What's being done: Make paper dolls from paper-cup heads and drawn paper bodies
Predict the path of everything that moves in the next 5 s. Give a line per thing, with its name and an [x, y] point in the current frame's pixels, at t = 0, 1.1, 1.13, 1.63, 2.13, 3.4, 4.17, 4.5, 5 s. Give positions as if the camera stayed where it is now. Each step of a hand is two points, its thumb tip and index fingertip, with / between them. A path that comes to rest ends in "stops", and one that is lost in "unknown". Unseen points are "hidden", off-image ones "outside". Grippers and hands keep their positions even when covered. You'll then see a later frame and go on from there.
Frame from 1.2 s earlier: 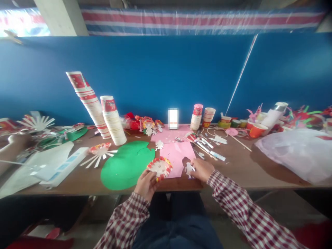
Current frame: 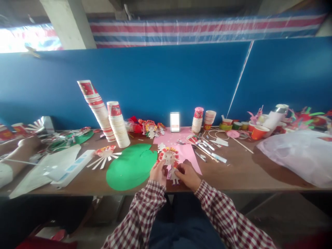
left hand: [166, 160]/[163, 160] [163, 155]/[164, 155] [163, 155]/[165, 155] [167, 156]/[170, 156] [167, 156]/[170, 156] [167, 156]/[169, 156] stops
right hand: [174, 171]/[176, 172] [173, 167]/[173, 169] [173, 167]/[173, 168] [173, 166]/[172, 165] [173, 166]/[172, 164] [173, 166]/[172, 164] [174, 166]/[172, 164] [173, 165]/[172, 164] [174, 162]/[173, 162]

